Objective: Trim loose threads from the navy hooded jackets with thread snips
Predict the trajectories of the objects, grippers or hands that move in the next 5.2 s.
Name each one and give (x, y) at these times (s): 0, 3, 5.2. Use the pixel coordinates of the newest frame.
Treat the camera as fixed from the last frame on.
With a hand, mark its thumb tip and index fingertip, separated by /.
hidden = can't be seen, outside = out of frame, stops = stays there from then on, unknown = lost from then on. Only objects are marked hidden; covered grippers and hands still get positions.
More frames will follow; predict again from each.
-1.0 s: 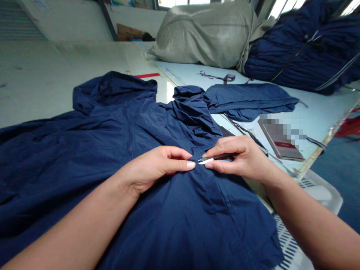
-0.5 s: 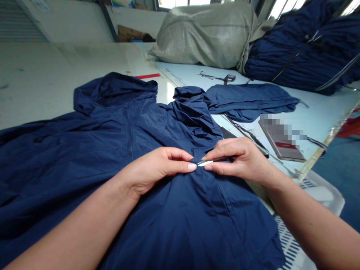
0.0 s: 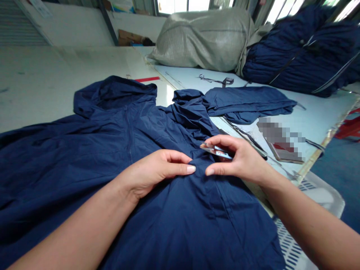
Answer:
navy hooded jacket: (134, 153) (136, 160) (146, 164)
thread snips: (217, 152) (277, 191) (277, 172)
right hand: (201, 171)/(203, 153) (260, 198)/(256, 179) (256, 175)/(253, 177)

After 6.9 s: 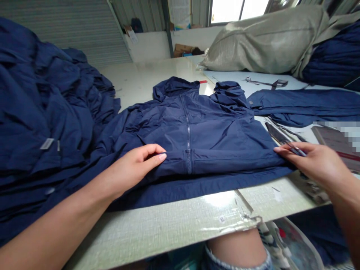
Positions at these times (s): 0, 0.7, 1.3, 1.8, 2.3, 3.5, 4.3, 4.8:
navy hooded jacket: (188, 133) (184, 135) (177, 136) (178, 135) (179, 135) (180, 133) (185, 134) (183, 132)
thread snips: (294, 149) (205, 173) (195, 185) (193, 183) (193, 182) (202, 181) (207, 171) (207, 190)
left hand: (170, 154)/(167, 161) (184, 171)/(189, 169) (178, 173)/(183, 178) (181, 176)/(186, 176) (181, 176)/(186, 177) (183, 173)/(187, 173) (190, 179)/(196, 180) (187, 175)/(194, 179)
right hand: (274, 151)/(279, 151) (200, 180)/(191, 170) (191, 189)/(188, 174) (190, 186)/(184, 172) (191, 186)/(184, 172) (194, 185)/(192, 171) (199, 168)/(195, 163) (201, 193)/(198, 176)

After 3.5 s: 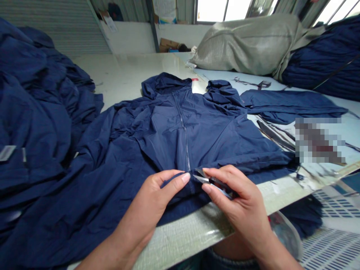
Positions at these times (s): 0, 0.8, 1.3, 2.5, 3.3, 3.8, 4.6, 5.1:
thread snips: (213, 182) (217, 172) (221, 192) (226, 187) (226, 180) (224, 180) (223, 192) (218, 189)
left hand: (192, 176)/(195, 176) (203, 183)/(207, 183) (200, 179)/(206, 182) (203, 185)/(199, 180) (201, 184)/(199, 178) (205, 187)/(201, 181) (203, 186)/(198, 181) (203, 188)/(200, 181)
right hand: (204, 188)/(201, 173) (209, 170)/(202, 165) (215, 196)/(209, 178) (220, 193)/(216, 175) (213, 184)/(213, 177) (209, 178)/(198, 175) (215, 194)/(214, 190) (211, 193)/(209, 181)

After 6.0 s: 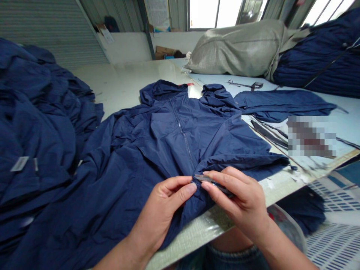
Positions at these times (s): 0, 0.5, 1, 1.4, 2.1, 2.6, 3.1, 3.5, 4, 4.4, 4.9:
thread snips: (214, 184) (214, 183) (214, 184) (213, 184) (223, 168) (230, 155) (222, 162) (227, 174) (218, 184) (219, 182) (206, 194)
left hand: (200, 186)/(199, 180) (201, 186)/(200, 180) (200, 186)/(200, 179) (200, 187)/(201, 179) (200, 186)/(197, 181) (201, 185)/(199, 182) (202, 187)/(198, 183) (200, 186)/(197, 182) (200, 184)/(199, 179) (201, 185)/(202, 181) (200, 193)/(207, 190)
right hand: (206, 187)/(202, 177) (207, 186)/(201, 179) (207, 188)/(201, 179) (205, 188)/(202, 180) (218, 171)/(215, 170) (220, 156)/(213, 152) (218, 164)/(211, 161) (222, 182)/(214, 172) (211, 192)/(209, 177) (206, 183)/(201, 186) (202, 192)/(203, 189)

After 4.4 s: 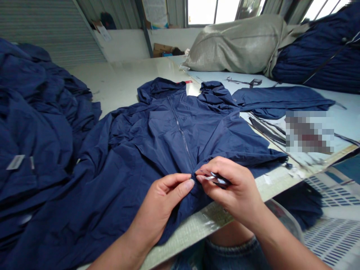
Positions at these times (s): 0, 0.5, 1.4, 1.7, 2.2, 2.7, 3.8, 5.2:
thread snips: (215, 178) (202, 190) (205, 186) (223, 162) (210, 175) (206, 177) (206, 176) (238, 152)
left hand: (197, 182)/(198, 178) (197, 189)/(203, 187) (197, 190)/(205, 188) (195, 184)/(198, 182) (194, 180)/(195, 180) (195, 181)/(198, 179) (196, 182)/(199, 177) (196, 184)/(197, 180)
right hand: (202, 179)/(197, 182) (199, 188)/(199, 186) (209, 188)/(202, 188) (214, 168)/(213, 170) (208, 183)/(199, 166) (204, 182)/(197, 172) (205, 181)/(197, 173) (216, 147)/(215, 160)

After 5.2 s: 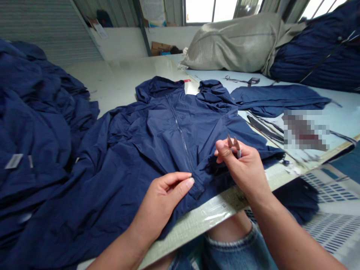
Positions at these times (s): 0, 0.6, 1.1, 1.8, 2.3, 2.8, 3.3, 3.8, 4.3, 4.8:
navy hooded jacket: (181, 133) (181, 133) (184, 147) (178, 157) (177, 150) (166, 155) (178, 148) (188, 148) (186, 140) (183, 143)
thread snips: (235, 149) (234, 151) (248, 196) (255, 200) (239, 170) (227, 148) (218, 130) (191, 161) (198, 154) (198, 171)
left hand: (194, 181)/(195, 178) (194, 182)/(198, 179) (125, 197)/(140, 185) outside/(32, 268) outside/(56, 254) (50, 233)/(79, 226) (109, 213)/(114, 210) (162, 181)/(160, 178) (181, 173)/(181, 168) (178, 176)/(176, 180)
right hand: (214, 144)/(213, 158) (211, 149)/(213, 160) (245, 198)/(233, 204) (251, 210)/(237, 199) unknown

